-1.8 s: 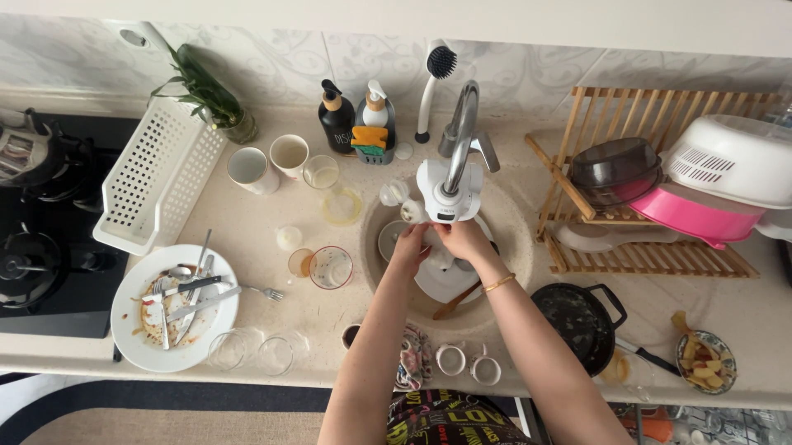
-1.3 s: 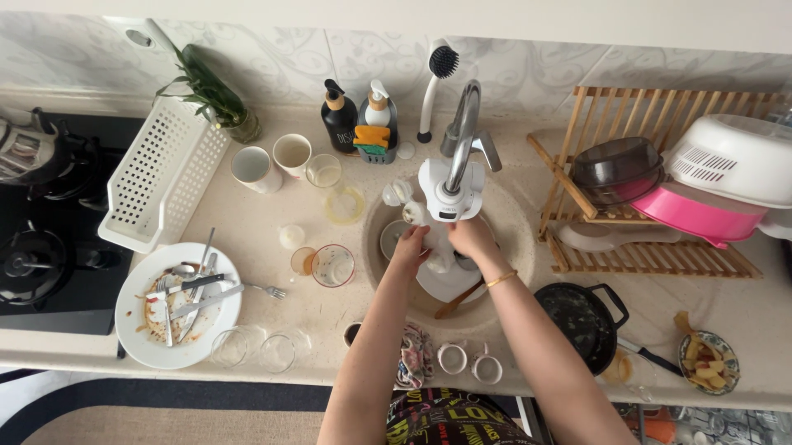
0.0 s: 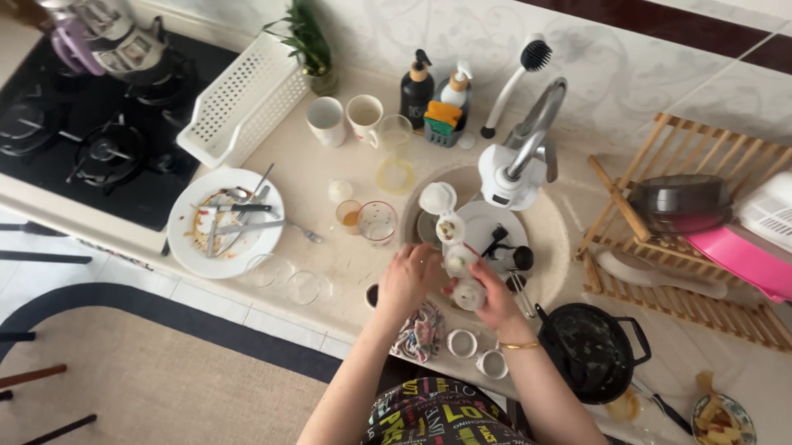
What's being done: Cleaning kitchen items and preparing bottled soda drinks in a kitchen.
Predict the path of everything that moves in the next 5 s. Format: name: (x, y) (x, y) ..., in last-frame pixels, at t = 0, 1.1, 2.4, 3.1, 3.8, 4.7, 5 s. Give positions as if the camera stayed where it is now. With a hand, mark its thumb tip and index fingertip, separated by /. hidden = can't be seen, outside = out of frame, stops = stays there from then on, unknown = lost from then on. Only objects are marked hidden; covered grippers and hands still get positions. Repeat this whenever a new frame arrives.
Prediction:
translucent plastic ice ball mold: (454, 245) (304, 262) (237, 273) (246, 268) (240, 269) (255, 271) (255, 271)
ice ball with herbs: (449, 229) (296, 248) hidden hidden hidden (241, 261) (241, 262)
ice ball with herbs: (459, 261) (312, 276) hidden hidden hidden (268, 280) (269, 282)
left hand: (436, 261)/(431, 249) (251, 238)/(253, 227) (224, 281)/(217, 277) (240, 281)/(217, 276) (222, 273)/(219, 268) (246, 273)/(225, 249) (246, 271)/(228, 249)
right hand: (473, 265)/(455, 250) (315, 286)/(315, 258) (236, 285)/(265, 274) (242, 285)/(268, 269) (235, 284)/(262, 271) (243, 256)/(250, 273) (246, 254)/(252, 273)

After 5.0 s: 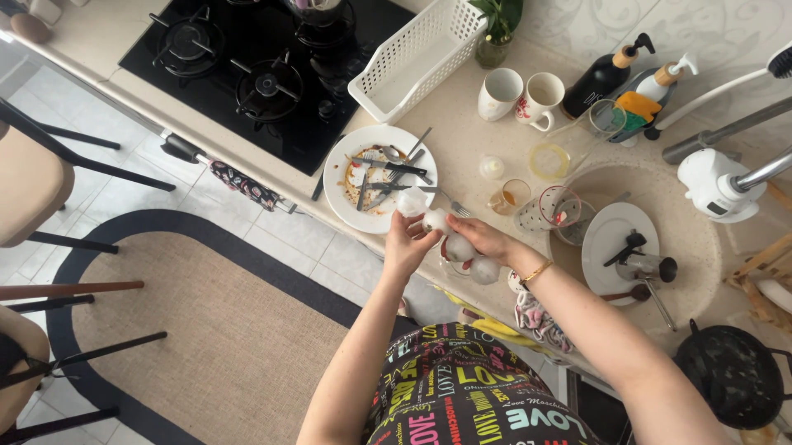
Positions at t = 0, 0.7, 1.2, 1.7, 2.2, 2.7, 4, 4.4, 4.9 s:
left hand: (439, 231)/(415, 205) (432, 229)/(403, 204) (442, 240)/(438, 209) (447, 246)/(442, 220) (446, 248)/(440, 223) (446, 245)/(437, 223) (447, 244)/(434, 228) (442, 253)/(427, 238) (443, 248)/(420, 228)
right hand: (451, 215)/(439, 234) (458, 213)/(440, 238) (464, 215)/(436, 236) (462, 222)/(439, 249) (461, 224)/(442, 251) (459, 223)/(440, 248) (462, 221)/(438, 244) (454, 224)/(442, 247) (443, 232)/(451, 247)

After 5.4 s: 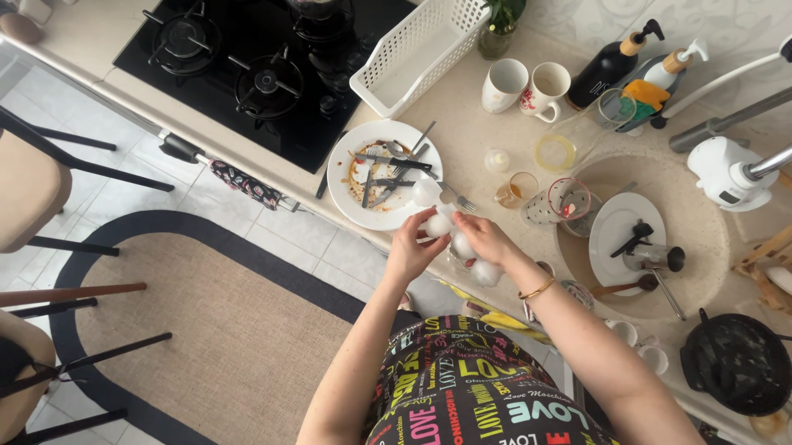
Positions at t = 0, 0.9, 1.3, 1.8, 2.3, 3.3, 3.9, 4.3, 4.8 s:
translucent plastic ice ball mold: (455, 231) (487, 214) (488, 215) (483, 218) (492, 222) (516, 212) (516, 211) (521, 210) (529, 210)
ice ball with herbs: (464, 246) (491, 233) (493, 233) (488, 235) (494, 239) (507, 227) (509, 225) (502, 221) (501, 218)
left hand: (448, 238)/(433, 209) (434, 240)/(427, 234) (439, 245)/(432, 225) (438, 253)/(437, 235) (472, 240)/(466, 227) (519, 231)/(506, 211) (516, 227)/(507, 209) (501, 212)/(506, 206) (493, 207)/(509, 203)
right hand: (456, 217)/(452, 217) (498, 200)/(476, 211) (498, 200)/(476, 210) (495, 202)/(472, 215) (509, 205)/(474, 217) (530, 210)/(501, 210) (535, 206)/(504, 208) (542, 203)/(506, 204) (551, 203)/(517, 207)

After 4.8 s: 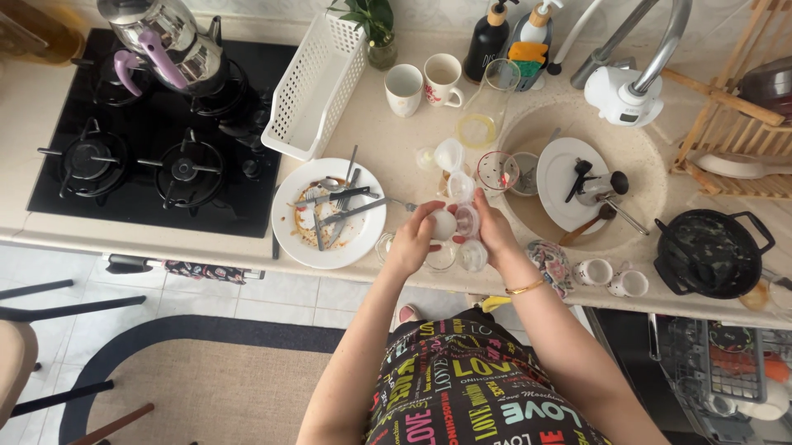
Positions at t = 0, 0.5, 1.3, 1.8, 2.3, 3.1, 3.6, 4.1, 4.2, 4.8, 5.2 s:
translucent plastic ice ball mold: (464, 205) (464, 207) (461, 207) (465, 216) (474, 214) (475, 221) (479, 204) (484, 204) (486, 203) (496, 209) (466, 208)
ice ball with herbs: (442, 224) (446, 227) (440, 233) (444, 238) (450, 230) (443, 233) (438, 259) (442, 256) stops
left hand: (430, 217)/(444, 206) (448, 239)/(442, 207) (455, 241)/(433, 217) (456, 252)/(442, 222) (441, 243)/(430, 228) (432, 223)/(443, 219) (449, 271)/(439, 246) (457, 264)/(444, 248) (457, 264)/(443, 249) (456, 265)/(442, 242) (455, 265)/(439, 243)
right hand: (481, 191)/(455, 205) (475, 191)/(457, 209) (468, 198)/(452, 219) (464, 215)/(457, 222) (459, 233)/(462, 212) (460, 235)/(465, 205) (470, 207)/(463, 207) (472, 209)/(461, 208) (472, 209)/(461, 207) (474, 213)/(462, 212) (448, 212)/(446, 217)

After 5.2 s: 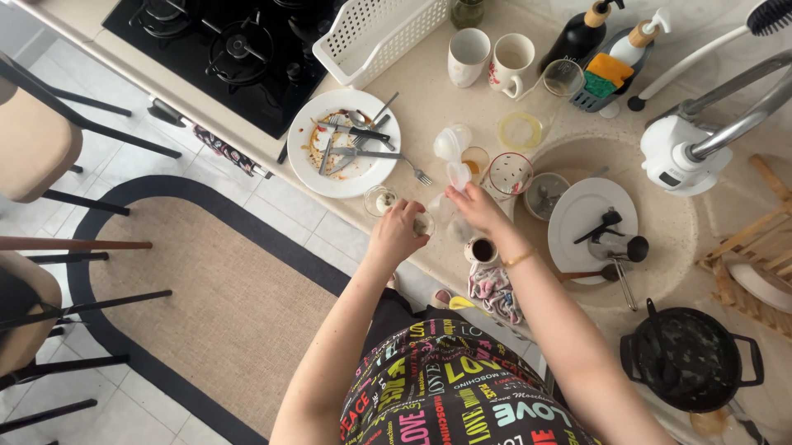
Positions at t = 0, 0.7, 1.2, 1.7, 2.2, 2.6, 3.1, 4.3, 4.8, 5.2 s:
translucent plastic ice ball mold: (457, 188) (436, 180) (433, 171) (433, 171) (433, 171) (433, 171) (433, 171) (433, 171) (449, 169) (442, 136)
left hand: (426, 240)/(422, 212) (427, 243)/(423, 214) (424, 242)/(421, 210) (427, 238)/(421, 202) (415, 246)/(407, 207) (415, 248)/(409, 208) (424, 251)/(413, 207) (421, 213)/(420, 192) (416, 178)/(416, 164) (424, 161)/(428, 146)
right hand: (448, 188)/(447, 194) (433, 179)/(447, 189) (446, 184)/(451, 179) (418, 230)/(422, 205) (429, 238)/(415, 212) (420, 238)/(415, 208) (422, 242)/(421, 215) (451, 198)/(453, 188) (451, 195)/(468, 188) (456, 173)/(450, 167)

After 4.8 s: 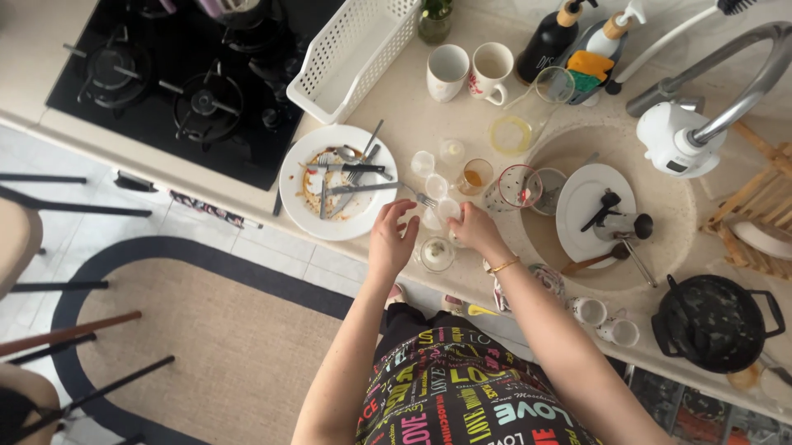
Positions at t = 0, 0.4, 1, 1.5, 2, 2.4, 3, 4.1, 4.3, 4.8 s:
translucent plastic ice ball mold: (443, 198) (438, 177) (438, 176) (440, 178) (474, 173) (529, 178) (598, 192) (661, 208) (661, 208) (657, 196)
left hand: (417, 218)/(414, 203) (421, 199)/(420, 182) (435, 200)/(435, 184) (442, 192)/(443, 184) (469, 191)/(465, 177) (513, 201)/(507, 184) (577, 209)/(562, 190) (622, 217)/(605, 202) (624, 219)/(606, 202) (622, 210)/(604, 191)
right hand: (448, 220)/(461, 208) (453, 204)/(444, 197) (457, 198)/(442, 200) (469, 202)/(451, 208) (489, 210)/(495, 192) (524, 220)/(535, 207) (592, 226)/(599, 216) (624, 244)/(637, 236) (621, 245)/(633, 238) (632, 243)/(649, 237)

